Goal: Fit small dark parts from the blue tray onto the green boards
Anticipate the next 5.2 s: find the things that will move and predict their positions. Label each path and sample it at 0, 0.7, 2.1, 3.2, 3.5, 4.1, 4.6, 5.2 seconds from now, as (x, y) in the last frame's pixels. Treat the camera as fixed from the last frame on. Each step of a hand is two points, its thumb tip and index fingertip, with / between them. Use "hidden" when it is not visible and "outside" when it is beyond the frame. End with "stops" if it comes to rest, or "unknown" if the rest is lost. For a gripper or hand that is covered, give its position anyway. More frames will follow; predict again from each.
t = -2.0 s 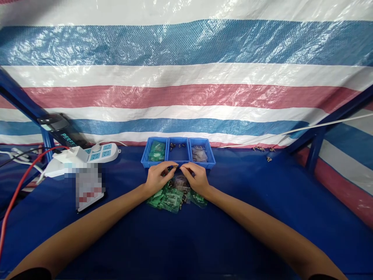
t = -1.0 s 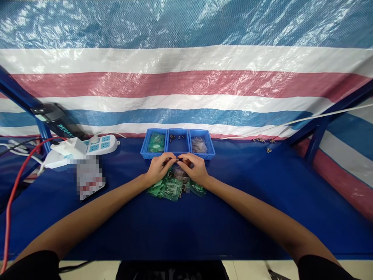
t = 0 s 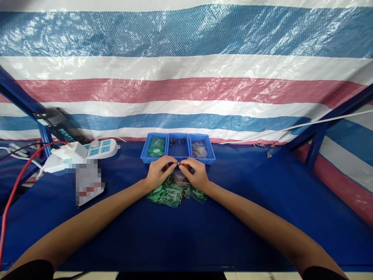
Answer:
right hand: (181, 166)/(179, 165) (183, 164)/(180, 164) (182, 164)/(180, 166) (177, 169)/(176, 165) (182, 166)/(181, 166) (188, 151)/(187, 148) (194, 178)/(194, 174) (196, 191)/(207, 188)

